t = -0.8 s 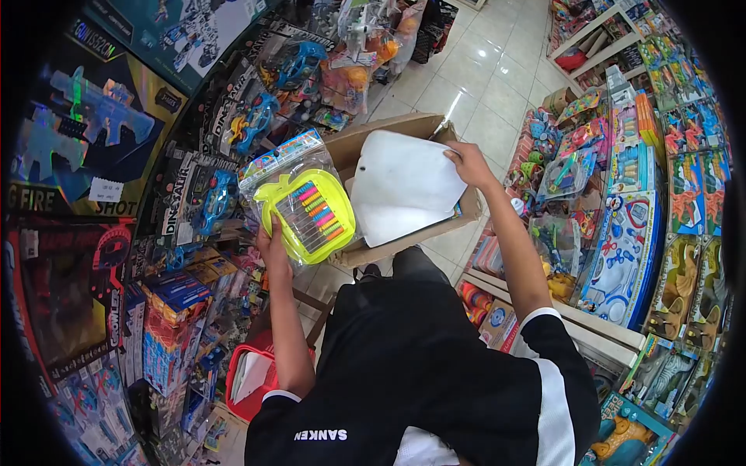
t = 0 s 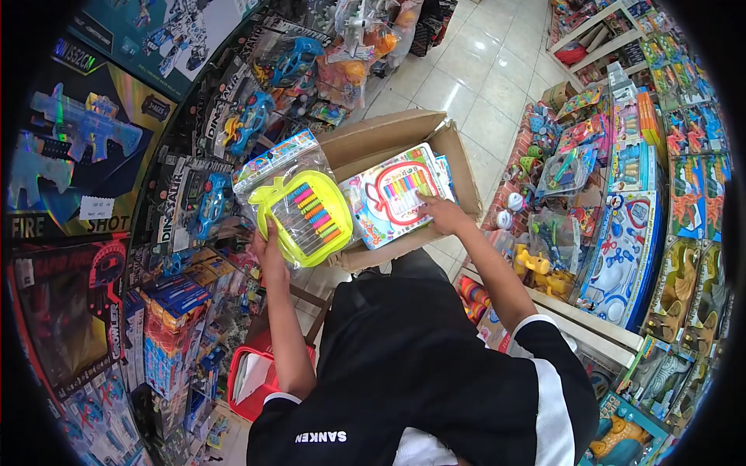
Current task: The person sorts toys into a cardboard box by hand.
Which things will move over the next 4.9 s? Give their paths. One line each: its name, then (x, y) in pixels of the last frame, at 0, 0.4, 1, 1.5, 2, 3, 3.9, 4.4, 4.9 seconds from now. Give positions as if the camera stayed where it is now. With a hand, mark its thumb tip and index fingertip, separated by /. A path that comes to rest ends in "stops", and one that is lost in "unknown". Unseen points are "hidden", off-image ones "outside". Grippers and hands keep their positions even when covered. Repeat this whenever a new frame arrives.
yellow apple-shaped abacus in clear bag: (296, 207) (337, 191) (397, 199) stops
red apple abacus pack with white back: (396, 195) (357, 198) (357, 198) (357, 198) (357, 198) hidden hidden hidden hidden
green apple abacus pack: hidden hidden hidden hidden (247, 374) (247, 374) (267, 391) (276, 391) (307, 359)
green apple abacus pack: hidden hidden hidden hidden (254, 376) (254, 376) (273, 397) (279, 396) (309, 367)
left hand: (270, 220)/(275, 215) (314, 193)/(314, 188) (378, 212)/(365, 199) (363, 244)/(362, 246) (380, 367)/(380, 371) (257, 433)/(255, 430) (266, 407)/(267, 395) (271, 430)/(263, 415) (282, 395)/(279, 378)
right hand: (434, 219)/(420, 211) (407, 188)/(401, 175) (429, 191)/(430, 183) (437, 219)/(438, 213) (452, 284)/(457, 282) (276, 362)/(267, 353) (289, 417)/(281, 413) (282, 404)/(273, 387) (337, 372)/(330, 350)

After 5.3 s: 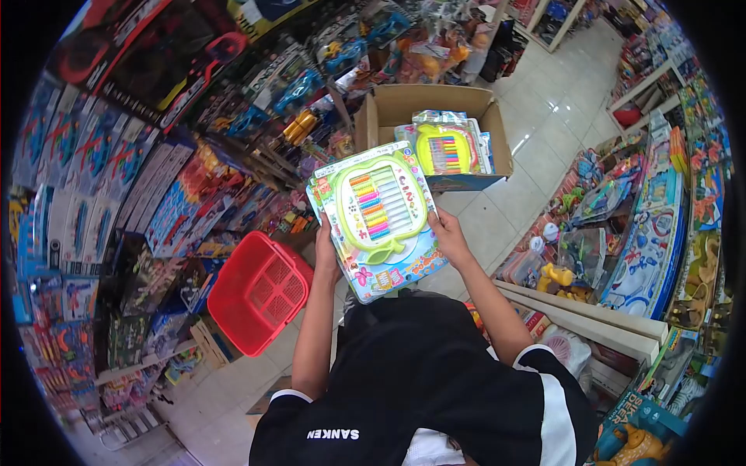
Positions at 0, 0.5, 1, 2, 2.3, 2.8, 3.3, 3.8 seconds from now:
green apple abacus pack: (379, 216) (445, 148) (457, 137) hidden hidden hidden hidden hidden
green apple abacus pack: (372, 225) (372, 174) (371, 138) (437, 148) (434, 140) stops
left hand: (325, 214)/(345, 209) (336, 157)/(349, 158) (327, 114)/(336, 120) (410, 119)/(405, 121) (403, 124)/(401, 115) (352, 151)/(357, 156) (384, 117)/(388, 117) (501, 150)/(501, 135)
right hand: (427, 214)/(419, 213) (483, 156)/(475, 154) (483, 138)/(479, 140) (457, 128)/(470, 131) (453, 128)/(468, 125) (366, 137)/(360, 120) (409, 117)/(399, 118) (511, 147)/(512, 143)

